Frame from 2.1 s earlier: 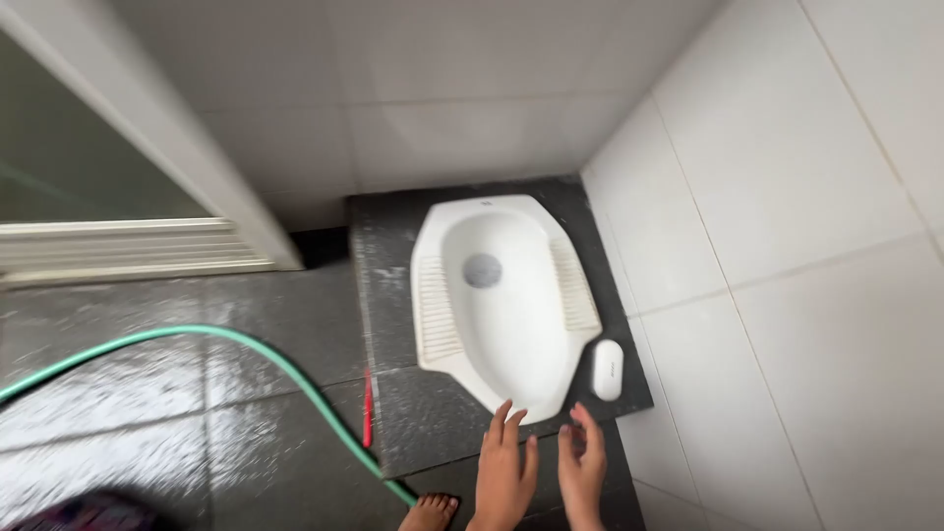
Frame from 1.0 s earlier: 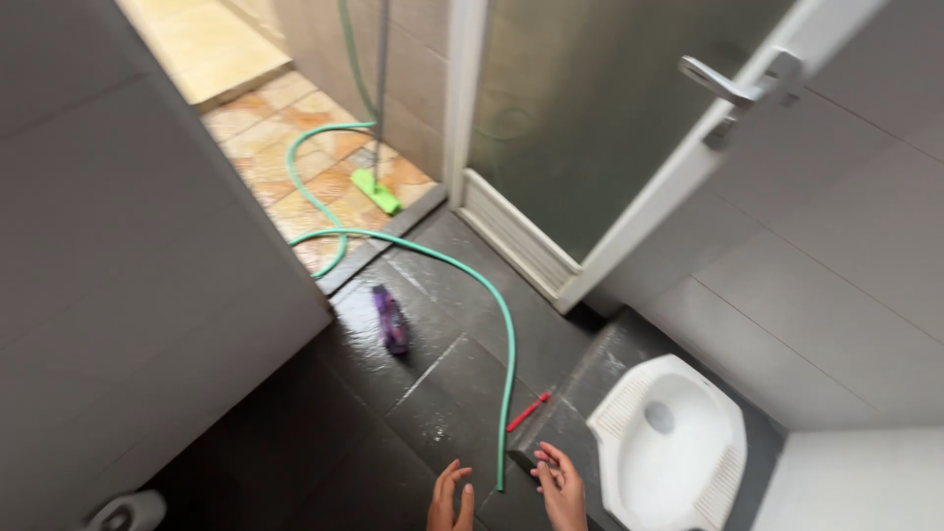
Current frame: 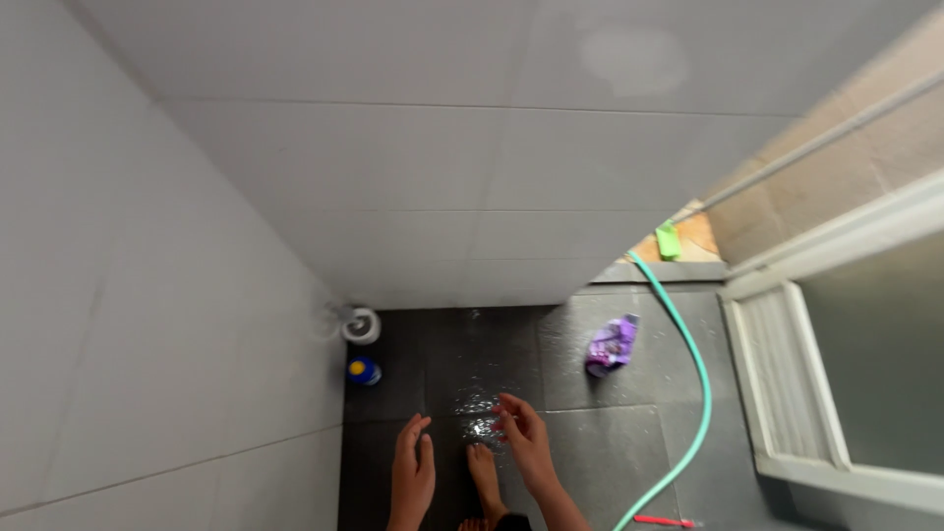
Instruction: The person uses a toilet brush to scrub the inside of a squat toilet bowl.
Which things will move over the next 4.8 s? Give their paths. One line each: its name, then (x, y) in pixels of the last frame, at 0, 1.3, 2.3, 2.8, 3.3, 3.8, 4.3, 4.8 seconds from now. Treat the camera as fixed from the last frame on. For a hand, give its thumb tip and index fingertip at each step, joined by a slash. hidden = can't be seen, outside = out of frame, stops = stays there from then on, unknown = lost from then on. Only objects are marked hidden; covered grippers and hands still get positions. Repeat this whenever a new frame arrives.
grey and white toilet brush: (348, 320) (520, 331) (512, 437) outside outside outside outside outside
left hand: (425, 435)/(430, 419) (500, 379)/(505, 373) (542, 450)/(541, 451) outside outside outside outside outside
right hand: (503, 410)/(500, 397) (539, 311)/(541, 302) (564, 464)/(562, 466) unknown

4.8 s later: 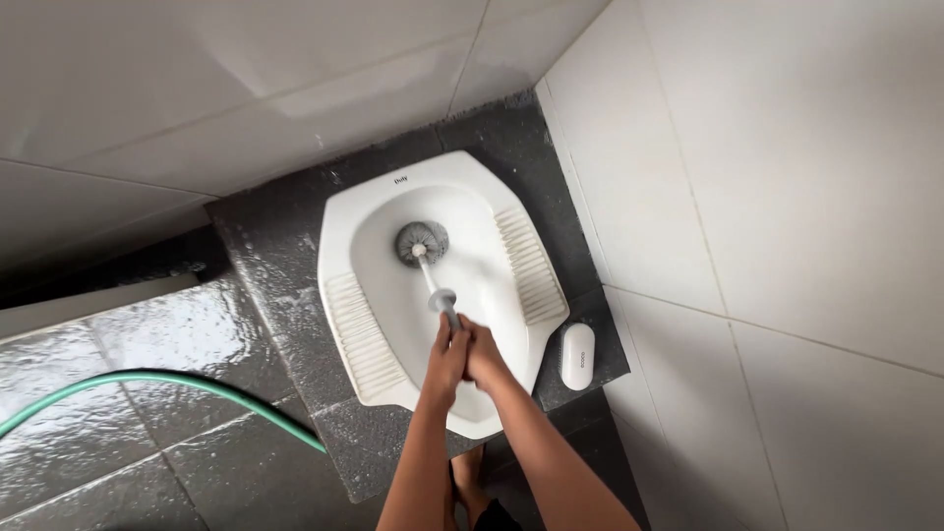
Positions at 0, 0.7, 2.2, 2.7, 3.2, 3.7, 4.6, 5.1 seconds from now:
grey and white toilet brush: (438, 294) (439, 299) (455, 298) (450, 326) (456, 322) (449, 341) (467, 326) (465, 328)
left hand: (456, 331)/(446, 320) (457, 339)/(445, 327) (492, 306)/(493, 289) (472, 300)/(470, 294) (472, 312)/(472, 301) (476, 317)/(482, 325) (493, 318)/(495, 304) (495, 320)/(498, 312)
right hand: (458, 328)/(452, 319) (451, 338)/(450, 325) (497, 329)/(492, 305) (473, 359)/(481, 362) (459, 343)/(475, 366) (457, 349)/(480, 371) (480, 345)/(499, 362) (486, 345)/(505, 364)

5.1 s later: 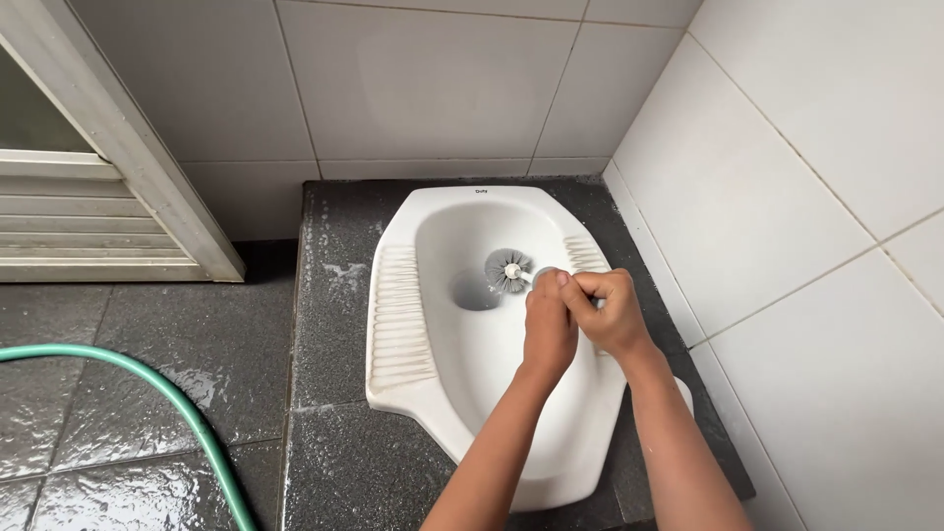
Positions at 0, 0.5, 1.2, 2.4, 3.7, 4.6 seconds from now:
grey and white toilet brush: (533, 279) (528, 275) (504, 288) (506, 291) (492, 287) (494, 285)
left hand: (567, 285)/(569, 290) (562, 280)/(566, 284) (544, 297)/(543, 286) (553, 302)/(543, 295) (532, 309)/(537, 288) (527, 316)/(535, 310)
right hand: (559, 283)/(582, 320) (556, 278)/(578, 321) (541, 277)/(556, 320) (569, 257)/(582, 303) (509, 261)/(524, 299) (498, 289)/(522, 321)

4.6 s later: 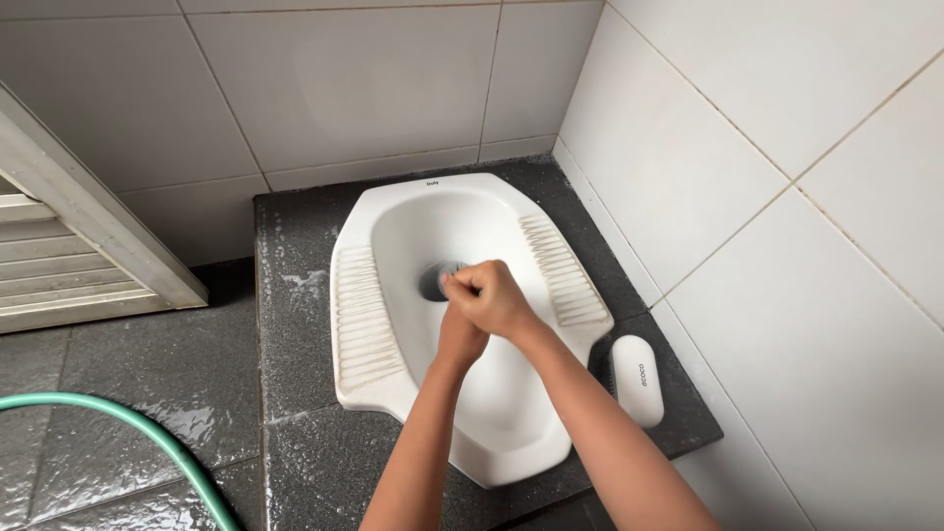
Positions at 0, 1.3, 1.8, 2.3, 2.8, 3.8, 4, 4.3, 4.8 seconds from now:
grey and white toilet brush: (450, 276) (471, 264) (470, 264) (466, 266) (465, 269) (465, 274) (465, 275) (470, 278) (456, 285)
left hand: (488, 301)/(496, 295) (508, 288)/(502, 274) (513, 286)/(497, 261) (509, 289)/(493, 263) (505, 289)/(499, 271) (508, 284)/(507, 260) (513, 286)/(513, 263) (527, 280)/(529, 270) (513, 286)/(495, 295)
right hand: (453, 279)/(479, 306) (468, 279)/(496, 303) (472, 276)/(501, 302) (470, 273)/(499, 302) (467, 275)/(497, 302) (477, 233)/(500, 273) (490, 232)/(504, 271) (502, 224)/(512, 265) (489, 236)/(497, 275)

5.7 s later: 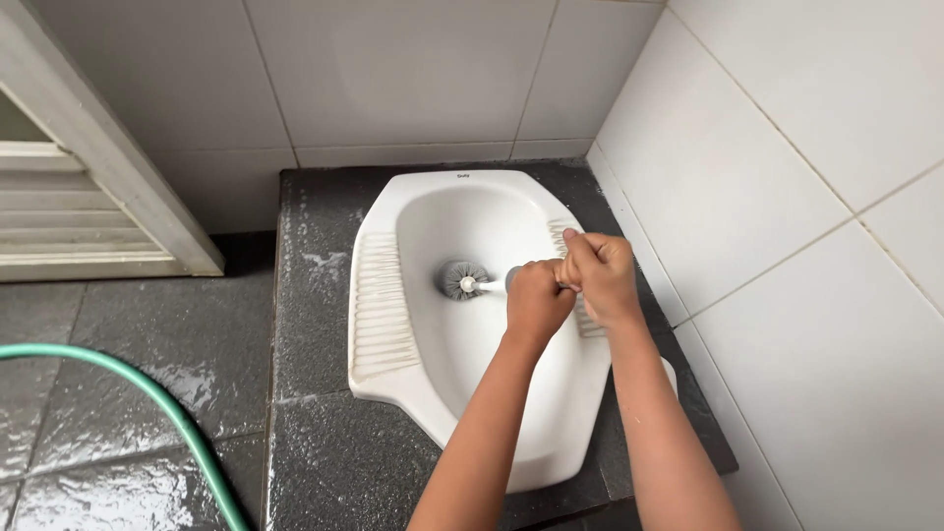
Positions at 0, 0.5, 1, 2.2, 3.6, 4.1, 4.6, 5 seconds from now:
left hand: (563, 286)/(559, 296) (569, 289)/(567, 296) (568, 293)/(564, 296) (549, 306)/(553, 316) (545, 303)/(552, 307) (538, 300)/(540, 309) (539, 296)/(542, 306) (542, 292)/(549, 299)
right hand: (565, 232)/(569, 274) (579, 239)/(594, 283) (579, 246)/(590, 289) (562, 263)/(574, 304) (562, 259)/(573, 296) (544, 260)/(558, 299) (545, 254)/(559, 296) (557, 249)/(574, 296)

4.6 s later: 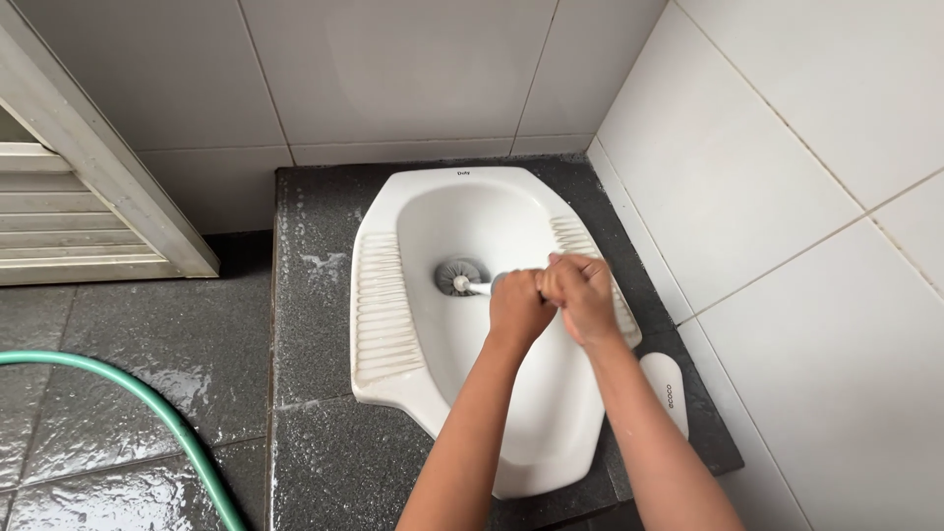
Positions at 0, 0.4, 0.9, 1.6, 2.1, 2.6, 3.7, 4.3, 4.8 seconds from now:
grey and white toilet brush: (487, 288) (491, 282) (488, 282) (483, 292) (485, 288) (483, 284) (468, 283) stops
left hand: (541, 294)/(545, 304) (544, 290)/(552, 298) (544, 290)/(548, 300) (536, 299)/(538, 309) (536, 297)/(542, 307) (537, 293)/(538, 304) (517, 285)/(515, 306) (517, 276)/(511, 306) (530, 271)/(524, 302)
right hand: (549, 252)/(565, 295) (562, 248)/(580, 295) (557, 249)/(577, 295) (542, 262)/(560, 303) (545, 259)/(561, 299) (544, 256)/(560, 296) (494, 276)/(513, 313) (482, 282)/(506, 321) (489, 288)/(516, 322)

